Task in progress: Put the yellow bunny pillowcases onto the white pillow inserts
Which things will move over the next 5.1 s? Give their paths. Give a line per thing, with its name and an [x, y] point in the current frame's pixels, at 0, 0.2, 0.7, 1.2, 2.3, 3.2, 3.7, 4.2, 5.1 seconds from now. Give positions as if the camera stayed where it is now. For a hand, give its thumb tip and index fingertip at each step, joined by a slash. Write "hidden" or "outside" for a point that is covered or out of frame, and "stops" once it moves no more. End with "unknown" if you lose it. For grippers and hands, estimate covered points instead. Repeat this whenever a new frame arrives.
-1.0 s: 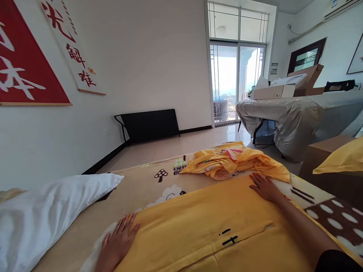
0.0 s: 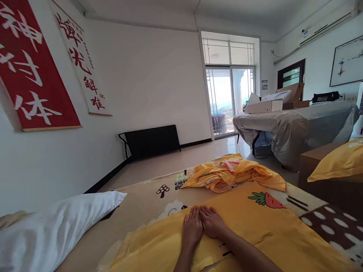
left hand: [198, 221]/[198, 210] [198, 220]/[198, 209] [178, 229]/[174, 217] [179, 239]/[181, 223] unknown
right hand: [202, 221]/[198, 210] [202, 222]/[198, 210] [225, 211]/[220, 201] [221, 222]/[214, 212] outside outside outside outside outside/[215, 267]

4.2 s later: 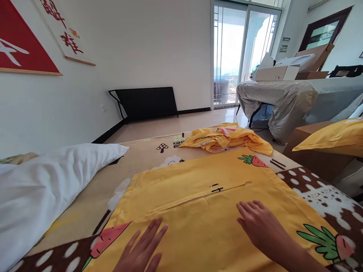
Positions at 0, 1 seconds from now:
left hand: [168, 242]/[178, 216] [208, 190]/[205, 175]
right hand: [241, 215]/[238, 212] [207, 211]/[202, 197]

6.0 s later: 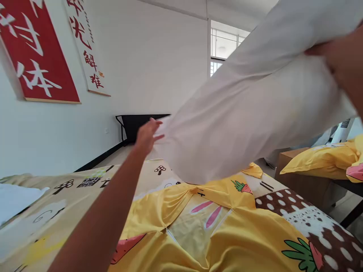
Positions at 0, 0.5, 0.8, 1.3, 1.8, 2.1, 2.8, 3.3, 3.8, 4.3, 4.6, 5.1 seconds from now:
white pillow insert: [255, 110] [254, 164] [252, 224] [226, 225] [224, 222] [226, 224] [239, 219] [245, 225] [237, 226] [235, 225] [237, 225] [234, 225]
left hand: [155, 119]/[161, 123] [180, 163]/[183, 164] [186, 185]/[198, 191] [180, 207]/[182, 193] [180, 211]/[182, 199] [184, 218]/[186, 207] [177, 221]/[174, 225] [173, 222]/[176, 224] [180, 217]/[172, 193] [176, 211]/[175, 209] [174, 209]/[175, 213] [166, 203]/[166, 197]

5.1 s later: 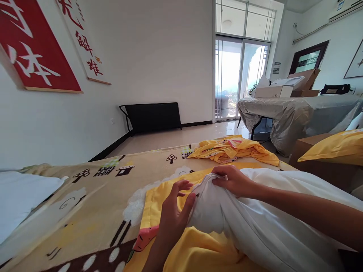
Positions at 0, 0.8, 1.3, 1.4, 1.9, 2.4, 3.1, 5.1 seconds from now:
white pillow insert: [278, 218] [278, 219] [275, 218] [274, 218] [274, 222] [276, 223] [268, 219] hidden
left hand: [194, 193]/[190, 186] [194, 206]/[191, 206] [189, 206]/[194, 201] [189, 202]/[190, 202] [186, 212]/[187, 210] [211, 206]/[208, 207] [203, 200]/[194, 214] [233, 225]/[232, 215]
right hand: [213, 183]/[215, 184] [218, 178]/[219, 180] [217, 179]/[218, 181] [218, 176]/[219, 179] [218, 177]/[218, 179] [206, 206]/[201, 205] [221, 172]/[226, 182] unknown

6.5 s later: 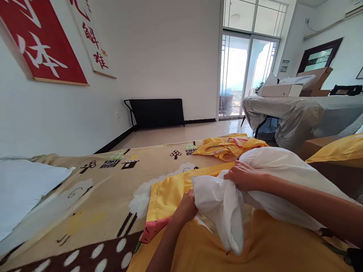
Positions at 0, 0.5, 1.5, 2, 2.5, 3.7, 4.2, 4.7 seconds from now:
yellow pillowcase with carrot prints: [207, 238] [208, 239] [203, 233] [207, 236] [214, 244] [235, 256] [239, 250] [245, 256]
white pillow insert: [272, 185] [282, 185] [259, 162] [261, 168] [262, 174] [271, 183] [272, 187] [272, 192]
left hand: [196, 203]/[203, 201] [200, 202]/[203, 195] [190, 199]/[200, 182] [192, 191]/[200, 175] [192, 207]/[188, 189] [208, 199]/[199, 178] [220, 200]/[216, 179] [229, 204]/[227, 186]
right hand: [235, 182]/[230, 183] [235, 182]/[231, 181] [224, 182]/[221, 183] unknown

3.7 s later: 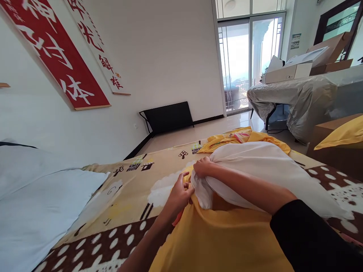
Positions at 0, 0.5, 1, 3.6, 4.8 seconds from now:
yellow pillowcase with carrot prints: [213, 230] [215, 226] [215, 229] [192, 205] [193, 207]
white pillow insert: [258, 174] [257, 177] [256, 182] [252, 179] [244, 181]
left hand: [193, 189]/[190, 174] [202, 189]/[203, 173] [206, 192]/[209, 179] [176, 183]/[184, 190] [167, 189]/[168, 188]

